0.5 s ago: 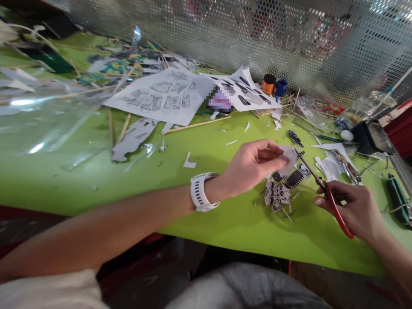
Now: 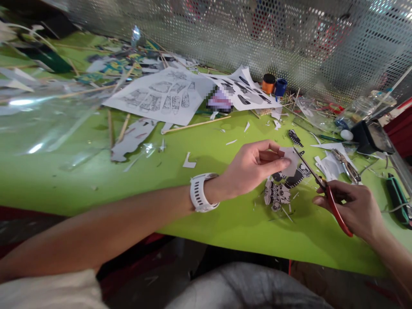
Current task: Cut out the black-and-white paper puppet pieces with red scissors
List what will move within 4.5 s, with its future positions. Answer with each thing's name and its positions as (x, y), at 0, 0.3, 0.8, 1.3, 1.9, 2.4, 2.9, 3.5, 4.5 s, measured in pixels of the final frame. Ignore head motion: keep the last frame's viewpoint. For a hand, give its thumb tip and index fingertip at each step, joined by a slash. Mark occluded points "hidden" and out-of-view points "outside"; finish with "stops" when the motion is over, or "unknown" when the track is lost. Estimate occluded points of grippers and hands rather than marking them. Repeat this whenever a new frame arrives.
red-handled scissors: hidden hidden (343, 169) (332, 169) (334, 166) (328, 170) (329, 164) (331, 155) (349, 151)
small black-and-white puppet piece: (289, 161) (289, 161) (280, 148) (272, 143) (286, 123) hidden hidden hidden hidden
clear sheet of black-and-white puppet pieces: (283, 185) (283, 185) (283, 185) (283, 185) (283, 185) (293, 181) (284, 176) (295, 166) (314, 141)
left hand: (294, 168)/(285, 163) (294, 166)/(285, 163) (285, 155)/(281, 148) (271, 146)/(273, 140) (288, 129)/(290, 127) (286, 170)/(274, 151) (281, 164)/(279, 148) (285, 146)/(282, 138) (290, 163)/(286, 164)

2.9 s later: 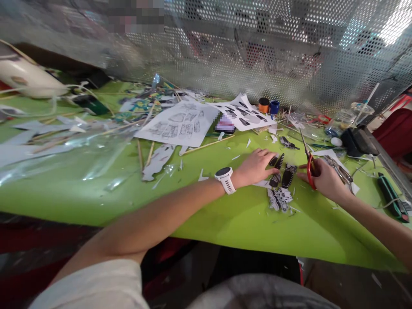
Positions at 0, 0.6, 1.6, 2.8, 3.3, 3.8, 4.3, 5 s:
red-handled scissors: (322, 167) (323, 160) (336, 155) (314, 165) (315, 168) (317, 171) stops
clear sheet of black-and-white puppet pieces: (281, 180) (284, 170) (298, 151) (281, 162) (274, 163) (266, 164) (258, 165) (259, 167)
left hand: (281, 172)/(278, 158) (282, 156)/(279, 149) (288, 170)/(285, 171) (283, 156)/(280, 153) unknown

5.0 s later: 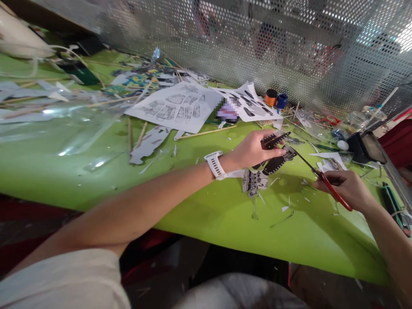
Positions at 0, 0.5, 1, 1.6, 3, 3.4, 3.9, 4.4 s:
red-handled scissors: (321, 176) (322, 177) (322, 177) (322, 178) (321, 172) (315, 180) stops
clear sheet of black-and-white puppet pieces: (267, 164) (267, 165) (268, 166) (268, 168) (284, 121) (269, 126) (270, 112) (272, 108)
left hand: (287, 152)/(282, 148) (287, 154)/(282, 153) (289, 152)/(279, 153) (291, 156)/(281, 154) (297, 149)/(288, 138) (289, 144)/(281, 136) (289, 138)/(283, 138) (289, 139)/(280, 137)
right hand: (309, 186)/(317, 188) (308, 188)/(318, 190) (309, 189)/(319, 190) (308, 187)/(318, 191) (313, 173)/(313, 193) (300, 184)/(313, 197) (301, 189)/(311, 197) (307, 188)/(315, 200)

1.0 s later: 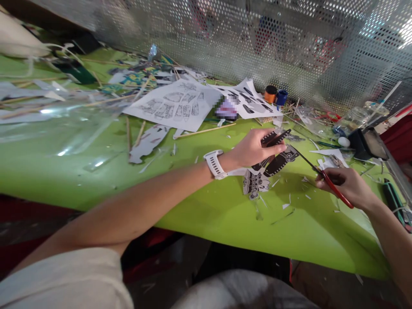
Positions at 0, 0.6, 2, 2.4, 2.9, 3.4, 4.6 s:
red-handled scissors: (323, 174) (323, 175) (322, 169) (315, 177) (315, 178) (317, 177) (318, 175)
clear sheet of black-and-white puppet pieces: (268, 163) (268, 166) (284, 117) (269, 123) (270, 109) (271, 104) (279, 107)
left hand: (289, 150)/(279, 150) (291, 153)/(281, 151) (297, 146)/(288, 135) (289, 141)/(282, 133) (289, 135)/(283, 135) (289, 136)/(280, 134) (293, 143)/(284, 140)
right hand: (310, 187)/(320, 187) (309, 185)/(319, 188) (314, 171)/(313, 190) (300, 182)/(313, 194) (301, 187)/(312, 194) (307, 185)/(315, 197) (303, 181)/(315, 193)

